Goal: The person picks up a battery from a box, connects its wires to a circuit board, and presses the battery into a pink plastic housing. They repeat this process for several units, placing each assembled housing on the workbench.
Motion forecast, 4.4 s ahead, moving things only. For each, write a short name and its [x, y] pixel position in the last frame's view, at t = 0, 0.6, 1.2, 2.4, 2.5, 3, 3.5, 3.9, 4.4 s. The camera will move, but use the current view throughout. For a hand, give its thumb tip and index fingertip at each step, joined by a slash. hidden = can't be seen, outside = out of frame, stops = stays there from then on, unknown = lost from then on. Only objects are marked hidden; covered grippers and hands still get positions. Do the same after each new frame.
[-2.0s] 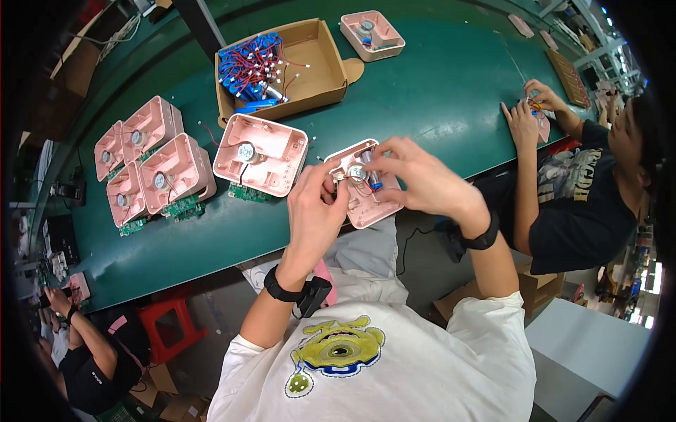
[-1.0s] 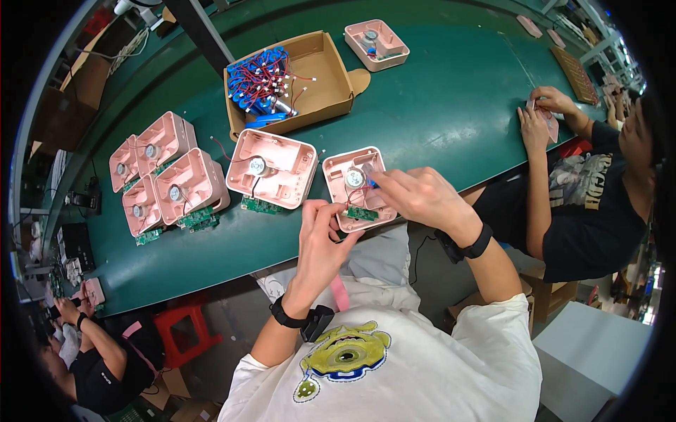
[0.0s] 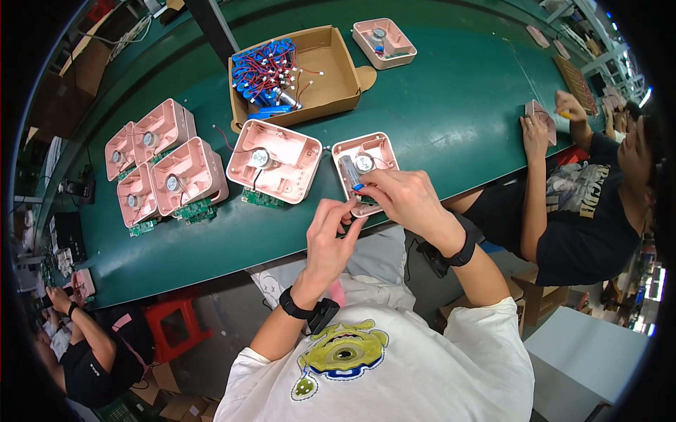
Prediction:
pink plastic housing with speaker: [365, 169] [367, 167] [371, 163] [380, 172] [380, 173] [380, 174] [381, 175] [382, 174] [388, 173]
grey battery with blue end: [351, 174] [352, 170] [355, 169] [361, 185] [362, 184] [366, 191] [371, 194] [375, 196] [380, 199]
small green circuit board: [367, 200] [367, 197] [370, 196] [381, 201] [381, 201] [385, 201] [387, 202] [389, 201] [394, 200]
left hand: [362, 221]/[355, 200] [360, 214]/[359, 178] [368, 214]/[376, 171] [380, 223]/[368, 181] [381, 223]/[368, 182] [379, 218]/[369, 187] [379, 220]/[372, 193] [381, 221]/[377, 195] [386, 222]/[381, 195]
right hand: [368, 192]/[368, 183] [385, 204]/[387, 202] [394, 203]/[396, 198] [400, 207]/[402, 201] [400, 209]/[402, 204] [405, 204]/[404, 198] [410, 204]/[410, 200] stops

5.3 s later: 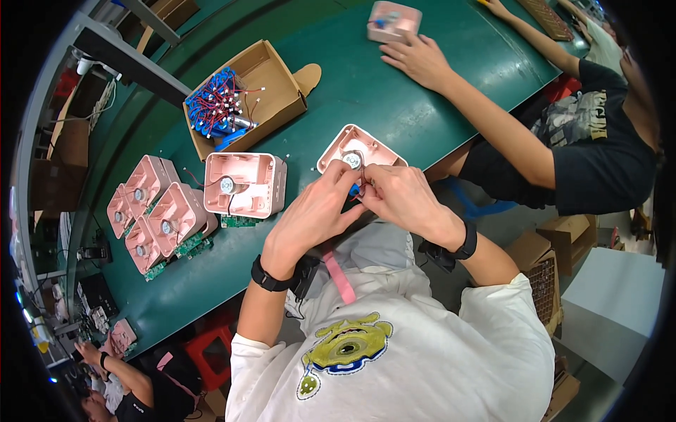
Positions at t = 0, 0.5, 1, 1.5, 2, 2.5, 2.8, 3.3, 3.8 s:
pink plastic housing with speaker: [359, 158] [363, 158] [378, 132] [404, 71] stops
grey battery with blue end: [354, 189] [363, 188] [373, 146] [406, 70] [405, 76] stops
pink plastic housing with speaker: [242, 185] [242, 185] [242, 185] [242, 185] [257, 189] [267, 182] [268, 184] [270, 184] [267, 189]
small green circuit board: [238, 222] [238, 222] [238, 222] [249, 211] [237, 203] [235, 188] [234, 179] [239, 174] [240, 177]
left hand: [360, 206]/[355, 181] [348, 195]/[361, 178] [330, 217]/[330, 205] [237, 205]/[219, 208] [239, 192]/[220, 189] [241, 182]/[233, 171] stops
right hand: [370, 188]/[369, 185] [380, 194]/[382, 188] [387, 156]/[397, 142] [408, 97]/[418, 64] [210, 159]/[228, 145] [224, 124]/[219, 131] [239, 126]/[233, 137] [239, 147]/[235, 158] [245, 176]/[247, 170]

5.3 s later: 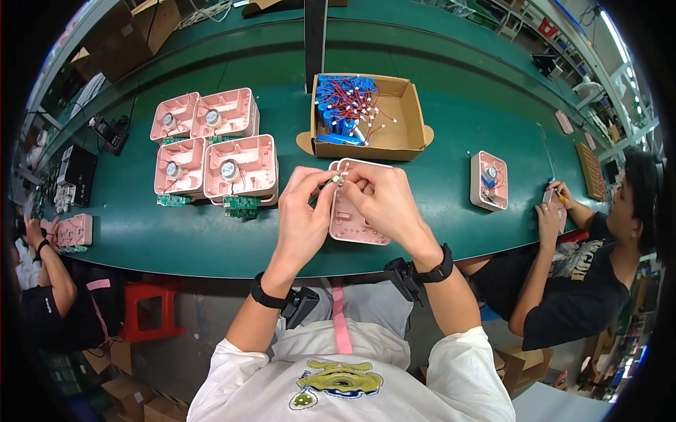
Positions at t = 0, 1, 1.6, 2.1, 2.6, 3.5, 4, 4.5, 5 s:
small green circuit board: [334, 180] [328, 177] [326, 177] [330, 181] [326, 181] [331, 178] [329, 183] [325, 178] [346, 207]
blue battery with red wires: hidden hidden [414, 126] [400, 143] [406, 163] hidden hidden [392, 222] [375, 169]
right hand: [348, 183]/[347, 179] [417, 118]/[414, 110] [421, 85]/[421, 88] [414, 115]/[409, 118] [427, 118]/[414, 124] [347, 171]/[350, 173] [344, 181]/[347, 182] [370, 186]/[377, 172] [375, 182]/[371, 159]

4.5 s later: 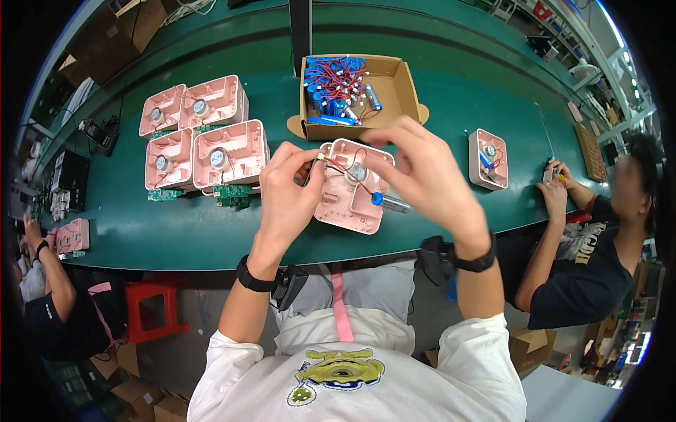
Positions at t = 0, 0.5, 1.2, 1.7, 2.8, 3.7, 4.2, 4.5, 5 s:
small green circuit board: [317, 159] [340, 188] [361, 202] [361, 202] [343, 202] [353, 213] [358, 209] [384, 199] [378, 203]
blue battery with red wires: [390, 203] [369, 148] [334, 171] [335, 179] [330, 166] [334, 176] [336, 180] [343, 188] [353, 197]
left hand: [319, 164]/[320, 153] [331, 176]/[326, 167] [339, 223]/[323, 204] [342, 234]/[340, 199] [342, 232]/[344, 196] [344, 231]/[342, 180] [345, 233]/[341, 184] [332, 211]/[338, 187] [334, 199]/[349, 187]
right hand: [364, 166]/[372, 151] [370, 162]/[364, 137] [349, 182]/[324, 170] [345, 182]/[332, 169] [358, 214]/[358, 204] [377, 233]/[373, 224] [383, 228]/[380, 216] [383, 222]/[391, 194] [363, 231]/[385, 186]

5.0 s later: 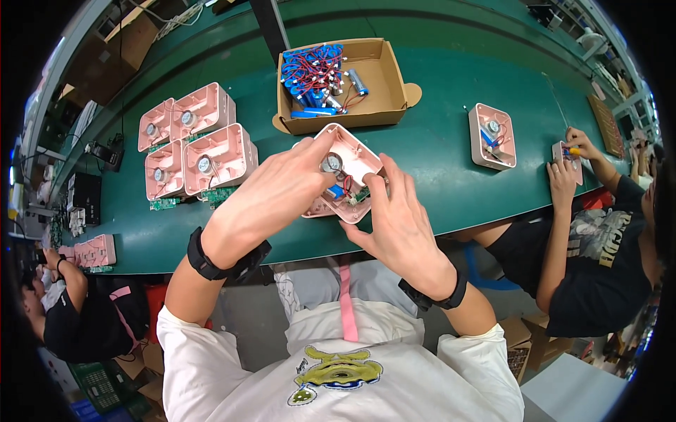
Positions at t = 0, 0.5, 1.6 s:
pink plastic housing with speaker: [346, 172] [346, 169] [367, 163]
small green circuit board: [361, 194] [360, 196] [392, 193]
blue battery with red wires: [334, 190] hidden [355, 175]
left hand: [316, 194]/[330, 180] [338, 202]/[332, 194] [260, 196]/[260, 183]
right hand: [353, 224]/[370, 175] [352, 223]/[369, 175] [376, 203]/[406, 158]

